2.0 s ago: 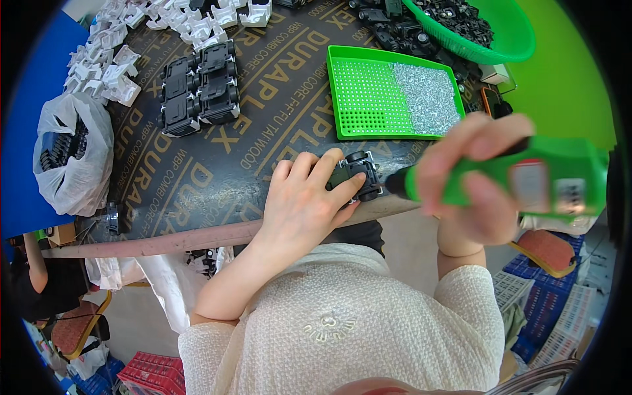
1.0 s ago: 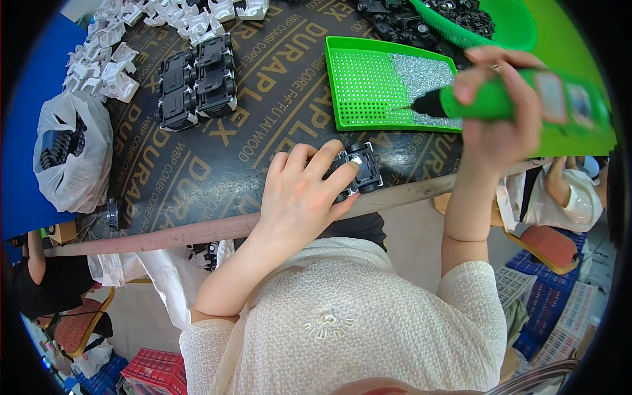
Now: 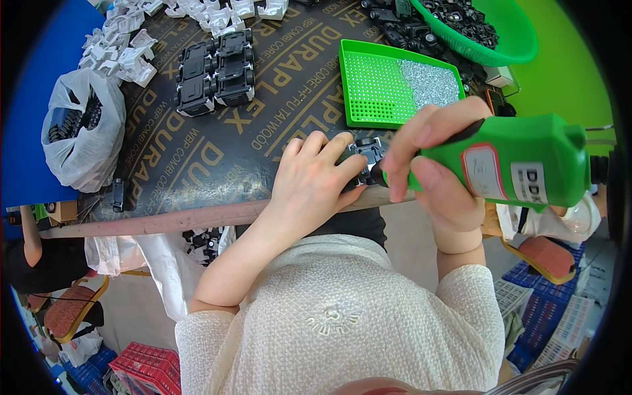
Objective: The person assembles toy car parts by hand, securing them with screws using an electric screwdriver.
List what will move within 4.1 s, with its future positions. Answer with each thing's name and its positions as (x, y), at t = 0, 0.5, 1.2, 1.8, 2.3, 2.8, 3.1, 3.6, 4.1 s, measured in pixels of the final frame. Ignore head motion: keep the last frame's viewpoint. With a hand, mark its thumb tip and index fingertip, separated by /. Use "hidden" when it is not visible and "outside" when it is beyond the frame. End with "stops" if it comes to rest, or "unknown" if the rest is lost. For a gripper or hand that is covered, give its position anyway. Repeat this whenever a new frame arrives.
green electric screwdriver: (484, 163) (489, 211) (494, 224) (507, 105) (493, 85) (507, 147) (492, 125) (535, 131) (495, 86)
black toy truck chassis: (338, 166) (340, 165) (339, 164) (342, 168) (345, 169) (369, 162) (371, 164) (373, 165) hidden
left hand: (357, 187)/(360, 166) (350, 186)/(361, 116) (353, 186)/(362, 114) (354, 186)/(381, 158) (330, 197)/(344, 165) (353, 190)/(366, 162) (358, 191)/(368, 164) (360, 192)/(371, 166) unknown
right hand: (417, 155)/(434, 124) (457, 205)/(469, 163) (477, 211)/(497, 168) (493, 81)/(491, 70) (473, 64)/(469, 57) (498, 135)/(498, 92) (444, 109)/(449, 78) (527, 110)/(523, 77) (466, 65)/(465, 62)

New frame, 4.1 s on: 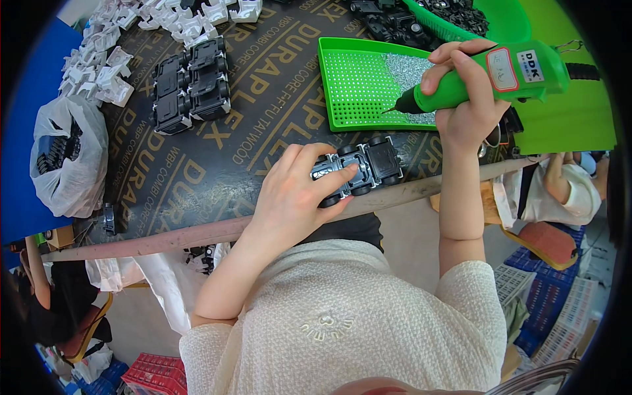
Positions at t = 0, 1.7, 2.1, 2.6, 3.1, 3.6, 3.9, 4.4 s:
green electric screwdriver: (486, 78) (533, 114) (481, 66) (537, 139) (498, 184) (542, 144) (487, 78) (487, 78)
right hand: (452, 57)/(451, 54) (533, 95)/(524, 58) (460, 48)/(454, 40) (540, 120)/(531, 85) (447, 168)/(461, 134) (532, 116)/(526, 84) (470, 58)/(467, 47) (465, 58)/(461, 54)

